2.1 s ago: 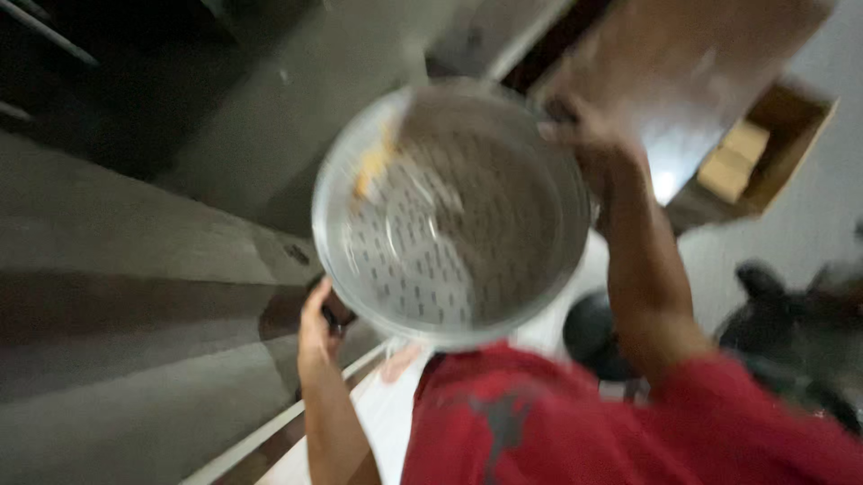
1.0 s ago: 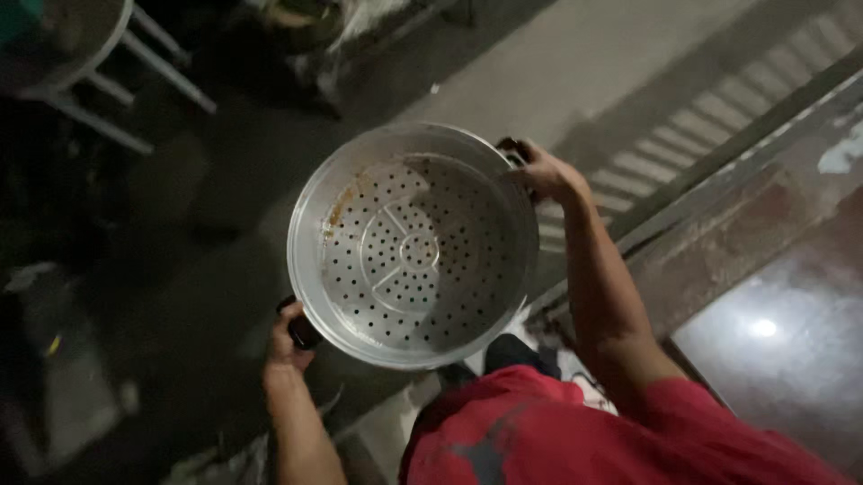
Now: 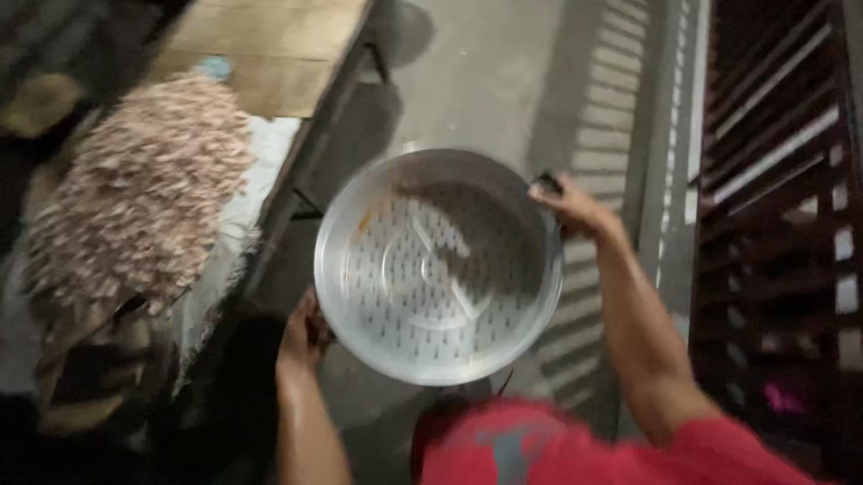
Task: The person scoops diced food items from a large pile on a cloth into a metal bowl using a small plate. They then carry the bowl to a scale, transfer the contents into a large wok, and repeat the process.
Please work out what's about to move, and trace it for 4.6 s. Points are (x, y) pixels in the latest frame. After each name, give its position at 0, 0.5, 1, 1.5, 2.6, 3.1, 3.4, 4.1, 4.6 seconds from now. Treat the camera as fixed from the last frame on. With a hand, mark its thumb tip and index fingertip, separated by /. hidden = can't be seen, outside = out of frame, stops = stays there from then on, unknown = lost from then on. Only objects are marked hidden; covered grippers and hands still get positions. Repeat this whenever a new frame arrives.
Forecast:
perforated metal steamer pot: (438, 267) (445, 172) (554, 156) outside hidden hidden hidden hidden hidden
left hand: (305, 295)/(324, 291) (320, 163)/(332, 175) (389, 98)/(397, 105) outside unknown
right hand: (530, 179)/(538, 160) (581, 143)/(599, 137) (658, 121)/(687, 105) outside unknown

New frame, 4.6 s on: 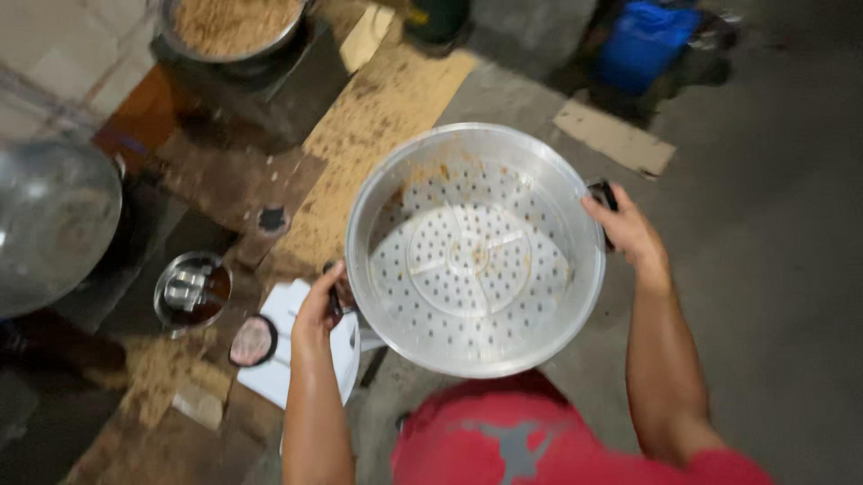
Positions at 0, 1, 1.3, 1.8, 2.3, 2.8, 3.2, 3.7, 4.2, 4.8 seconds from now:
perforated metal steamer pot: (475, 251) (334, 27) (322, 47) (331, 39) (335, 61) (251, 66) (251, 66) (251, 66) (251, 66) hidden
left hand: (337, 265)/(350, 270) (345, 227)/(346, 227) (350, 232)/(348, 232) (358, 222)/(360, 221) (360, 225)/(367, 228) (366, 220)/(369, 215) (334, 242)/(335, 250) (347, 349)/(344, 373) outside outside
right hand: (584, 199)/(597, 183) (452, 72)/(454, 70) (452, 92)/(451, 88) (461, 78)/(460, 79) (430, 76)/(431, 75) (385, 138)/(387, 143) (293, 143)/(315, 154) (253, 228)/(267, 233) (238, 372)/(233, 380) outside

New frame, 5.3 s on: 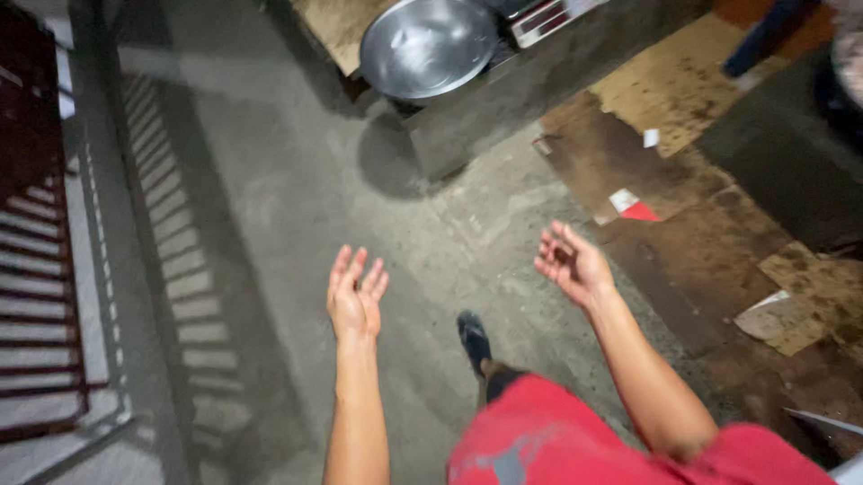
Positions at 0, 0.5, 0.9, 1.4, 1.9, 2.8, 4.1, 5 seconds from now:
stainless steel bowl: (427, 46) (427, 46) (476, 12) outside outside outside outside outside
left hand: (357, 267)/(347, 252) (280, 109)/(280, 106) (281, 17)/(287, 18) outside outside outside outside outside
right hand: (567, 229)/(554, 226) (480, 90)/(479, 105) (500, 79)/(507, 105) (457, 72)/(456, 74) (395, 4)/(394, 5) outside outside outside

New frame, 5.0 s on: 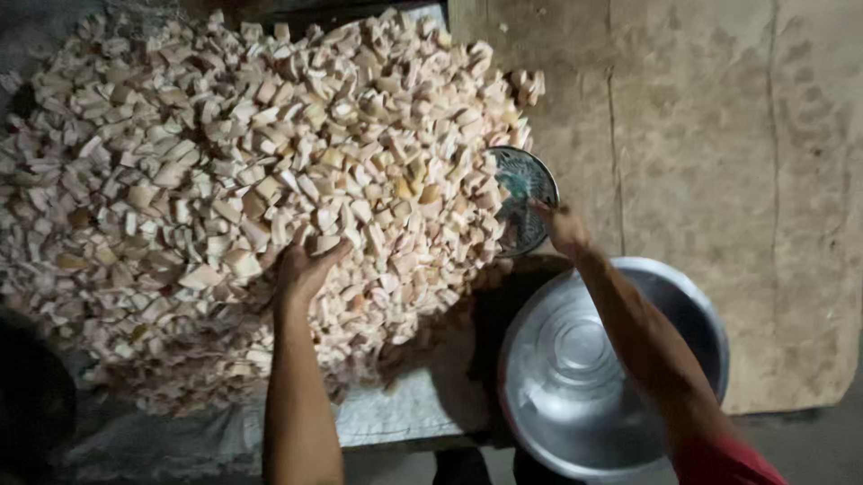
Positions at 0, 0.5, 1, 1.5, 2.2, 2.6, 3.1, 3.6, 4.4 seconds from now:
small blue patterned plate: (512, 201) (503, 253) (527, 294) (658, 352) (681, 328) (689, 342) (605, 308) (504, 290) (572, 363)
left hand: (345, 245)/(304, 223) (357, 265)/(346, 253) (452, 356)/(451, 348) (576, 376)/(577, 361) (456, 308)/(439, 275) (455, 303)/(440, 278) (388, 300)/(376, 271) (428, 242)/(398, 223) (530, 362)/(514, 329)
right hand: (528, 197)/(524, 191) (502, 243)/(498, 233) (558, 293)/(554, 284) (665, 382)/(667, 353) (713, 363)/(710, 350) (729, 371)/(725, 357) (642, 324)/(638, 311) (522, 283)/(516, 282) (601, 371)/(592, 358)

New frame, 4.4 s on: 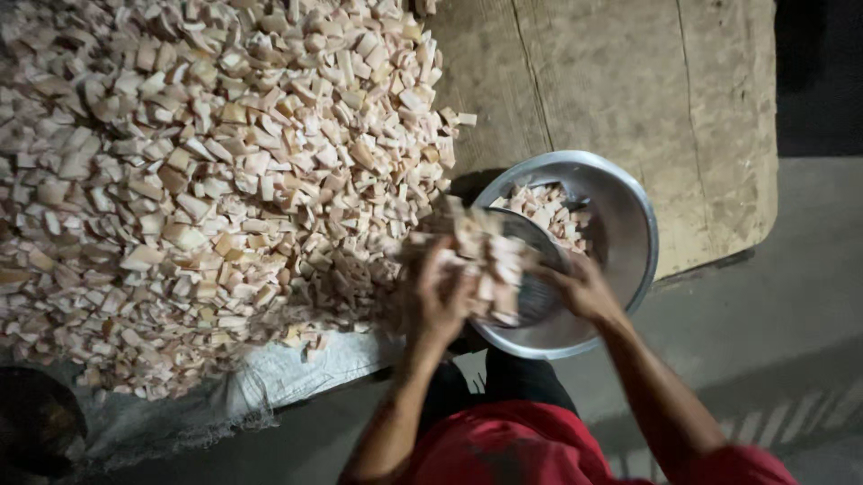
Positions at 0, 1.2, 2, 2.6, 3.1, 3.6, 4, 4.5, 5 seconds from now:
small blue patterned plate: (508, 267) (393, 237) (535, 241) (496, 294) (392, 281) (404, 274) (535, 275) (584, 252) (480, 126)
left hand: (467, 274)/(448, 245) (335, 170)/(308, 154) (522, 283)/(500, 248) (329, 279)/(304, 273) (312, 260)/(297, 263) (374, 304)/(346, 293) (492, 326)/(469, 308) (436, 194)/(431, 164) (270, 198)/(267, 185)
right hand: (543, 273)/(534, 261) (406, 190)/(399, 187) (582, 281)/(575, 267) (543, 307)/(540, 285) (409, 250)/(408, 248) (440, 283)/(432, 272) (553, 312)/(549, 283) (622, 292)/(624, 261) (529, 126)/(526, 121)

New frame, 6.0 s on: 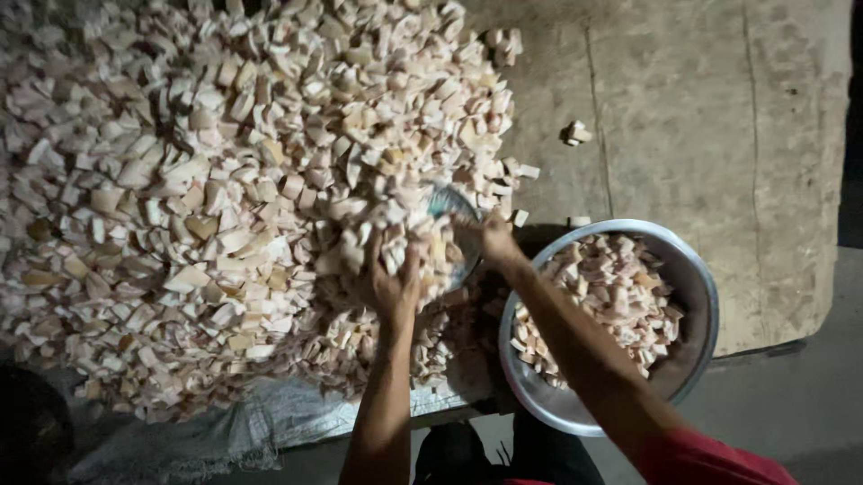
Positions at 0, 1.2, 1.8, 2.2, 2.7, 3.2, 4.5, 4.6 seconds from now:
small blue patterned plate: (438, 236) (526, 156) (427, 246) (447, 286) (565, 314) (588, 269) (393, 319) (422, 342)
left hand: (414, 239)/(375, 221) (308, 269)/(272, 264) (342, 274)/(336, 271) (389, 301)/(368, 294) (506, 341)/(486, 323) (346, 318)/(336, 302) (349, 342)/(325, 316) (393, 373)/(365, 335)
right hand: (465, 212)/(458, 221) (569, 161)/(577, 158) (442, 240)/(433, 246) (472, 265)/(464, 271) (595, 346)/(594, 323) (638, 282)/(629, 274) (427, 311)/(421, 310) (466, 341)/(460, 341)

